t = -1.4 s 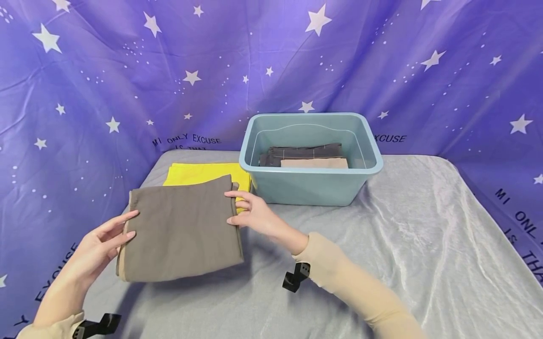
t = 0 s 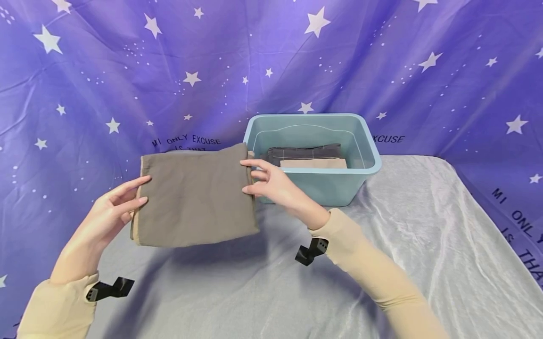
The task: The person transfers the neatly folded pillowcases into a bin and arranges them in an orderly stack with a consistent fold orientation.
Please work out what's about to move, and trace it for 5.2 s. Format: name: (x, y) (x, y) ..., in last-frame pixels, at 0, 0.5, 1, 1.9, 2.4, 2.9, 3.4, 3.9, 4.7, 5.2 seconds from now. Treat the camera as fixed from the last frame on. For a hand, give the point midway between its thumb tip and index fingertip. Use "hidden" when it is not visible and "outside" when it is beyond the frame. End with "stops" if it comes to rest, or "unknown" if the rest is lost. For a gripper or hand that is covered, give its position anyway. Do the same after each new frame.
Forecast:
gray-brown folded pillowcase: (196, 197) (213, 187) (232, 179) (264, 165) (283, 157) (296, 150) (303, 144) (307, 139) stops
left hand: (151, 189) (171, 176) (190, 165) (226, 148) (243, 139) (256, 132) (264, 123) (271, 118) (275, 121) (275, 124)
right hand: (244, 176) (262, 167) (281, 160) (315, 150) (333, 143) (345, 134) (352, 125) (352, 119) (350, 121) (350, 124)

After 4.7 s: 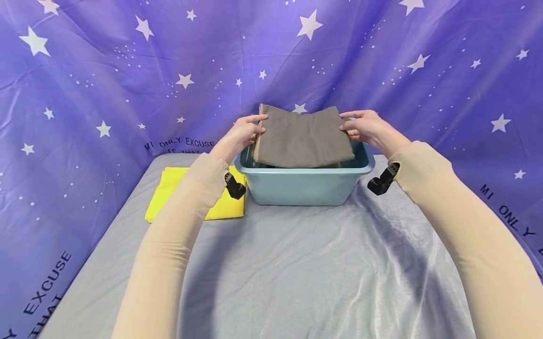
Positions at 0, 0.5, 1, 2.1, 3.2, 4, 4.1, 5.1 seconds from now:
gray-brown folded pillowcase: (303, 138) (303, 141) (303, 148) (300, 161) stops
left hand: (269, 122) (269, 126) (266, 128) (258, 128) (233, 142) (218, 161) (216, 163) (197, 187)
right hand: (344, 121) (344, 125) (345, 129) (329, 134) (315, 153) (298, 175) (295, 178) (265, 207)

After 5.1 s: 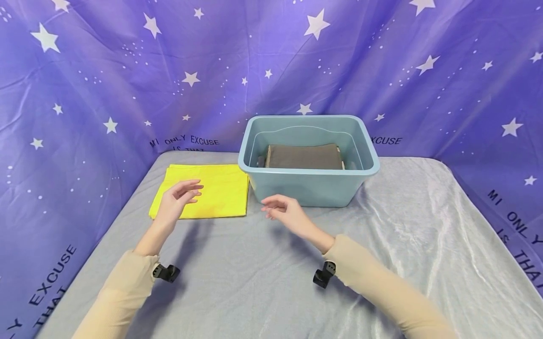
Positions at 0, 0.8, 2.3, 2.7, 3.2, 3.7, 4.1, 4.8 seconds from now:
left hand: (200, 185) (189, 194) (167, 191) (165, 190) (166, 192) stops
right hand: (268, 207) (258, 210) (248, 202) (245, 198) stops

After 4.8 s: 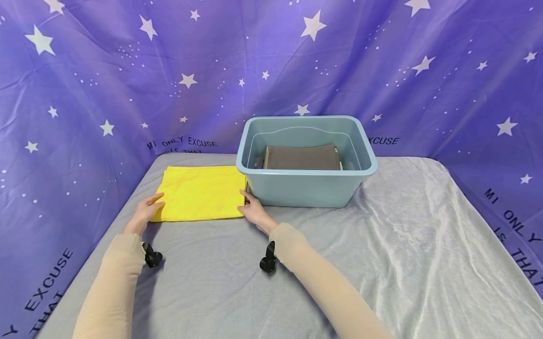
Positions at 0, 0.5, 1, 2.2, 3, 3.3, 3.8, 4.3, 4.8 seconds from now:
yellow folded pillowcase: (200, 193) (201, 193) (200, 193) (194, 197) (191, 203) (188, 203) (183, 204) (177, 199) (185, 188)
left hand: (164, 198) (165, 198) (165, 198) (163, 194) (157, 199) (151, 203) (136, 207) (126, 204) (129, 195)
right hand: (242, 198) (241, 200) (242, 201) (237, 197) (238, 199) (237, 199) (234, 198) (235, 193) (245, 184)

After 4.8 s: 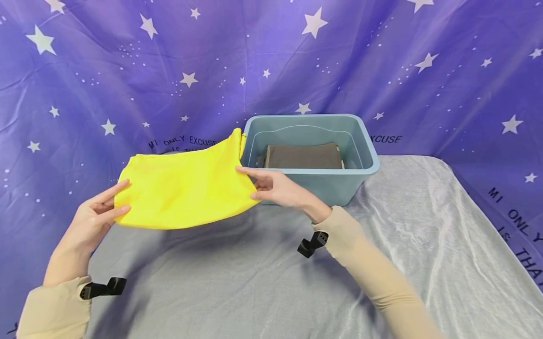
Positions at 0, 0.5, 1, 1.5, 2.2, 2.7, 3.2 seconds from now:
yellow folded pillowcase: (186, 187) (201, 178) (220, 168) (248, 159) (280, 149) (297, 143) hidden
left hand: (130, 195) (144, 186) (166, 170) (197, 156) (231, 143) (247, 136) unknown
right hand: (246, 183) (260, 176) (280, 168) (307, 159) (339, 150) (354, 143) unknown

